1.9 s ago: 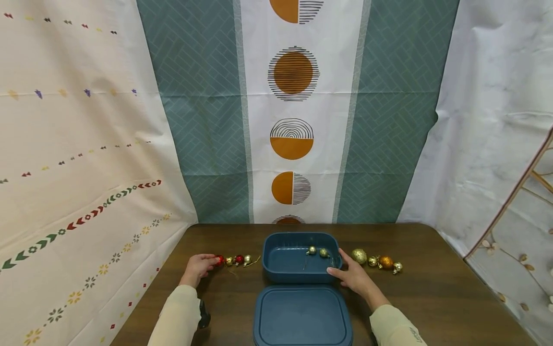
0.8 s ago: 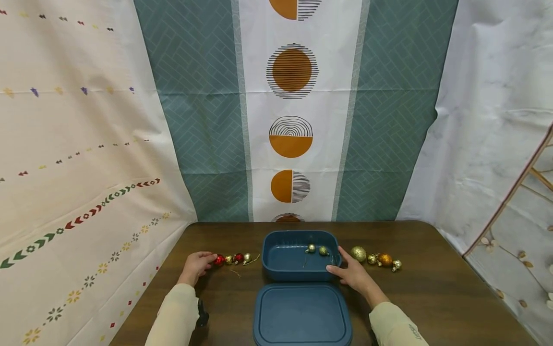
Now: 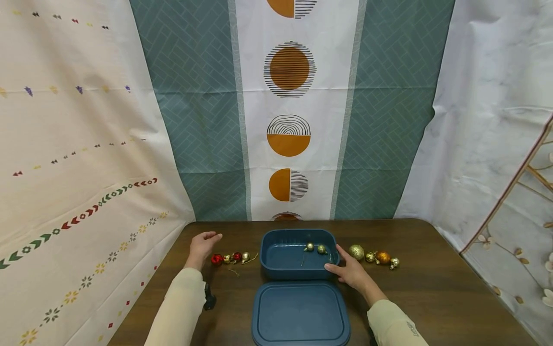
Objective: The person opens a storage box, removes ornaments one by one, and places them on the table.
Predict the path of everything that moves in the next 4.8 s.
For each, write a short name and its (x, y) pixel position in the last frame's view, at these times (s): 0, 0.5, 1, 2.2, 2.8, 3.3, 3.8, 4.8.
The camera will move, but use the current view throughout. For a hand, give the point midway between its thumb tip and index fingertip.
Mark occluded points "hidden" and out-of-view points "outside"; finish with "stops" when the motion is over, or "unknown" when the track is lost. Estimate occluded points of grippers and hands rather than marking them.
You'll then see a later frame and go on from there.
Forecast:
left hand: (215, 235) (235, 226) (259, 223) (298, 232) (305, 238) (307, 240) (308, 242) (309, 245)

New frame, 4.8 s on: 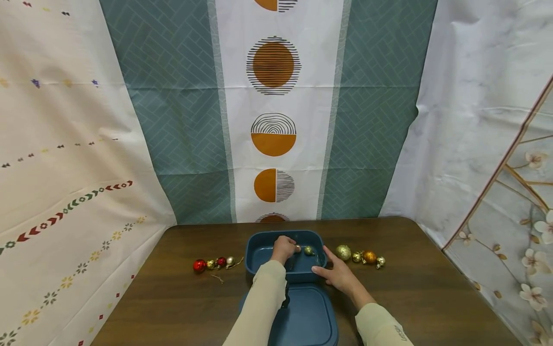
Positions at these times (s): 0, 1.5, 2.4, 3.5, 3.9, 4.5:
small gold ball ornament: (297, 249) (292, 235) (270, 222) (220, 227) (203, 233) (184, 250)
left hand: (296, 247) (291, 235) (269, 222) (217, 227) (200, 234) (181, 250)

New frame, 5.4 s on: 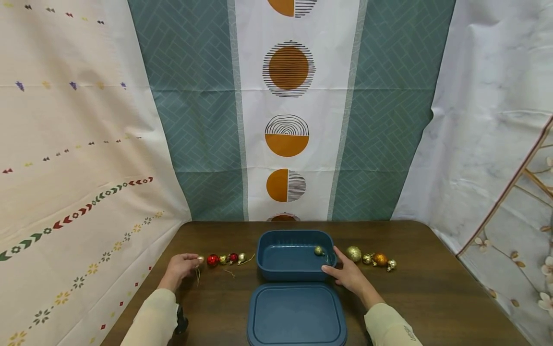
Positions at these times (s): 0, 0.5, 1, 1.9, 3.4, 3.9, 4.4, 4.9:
left hand: (198, 260) (198, 264) (198, 265) (196, 263) (207, 242) (232, 232) (265, 231) (293, 237)

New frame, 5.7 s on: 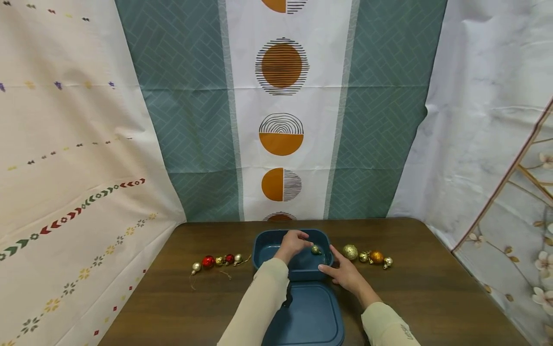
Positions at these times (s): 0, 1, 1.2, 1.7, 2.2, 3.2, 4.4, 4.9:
small gold ball ornament: (315, 250) (316, 249) (316, 249) (316, 251) (313, 247) (281, 225) (223, 247) (215, 261)
left hand: (309, 242) (314, 247) (315, 248) (315, 252) (312, 248) (279, 226) (220, 248) (212, 261)

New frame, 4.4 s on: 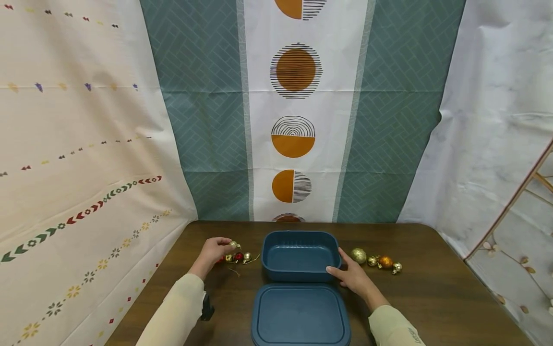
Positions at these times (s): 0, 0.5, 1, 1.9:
small gold ball ornament: (233, 245) (225, 258) (225, 262) (227, 268)
left hand: (230, 245) (222, 258) (222, 264) (221, 268)

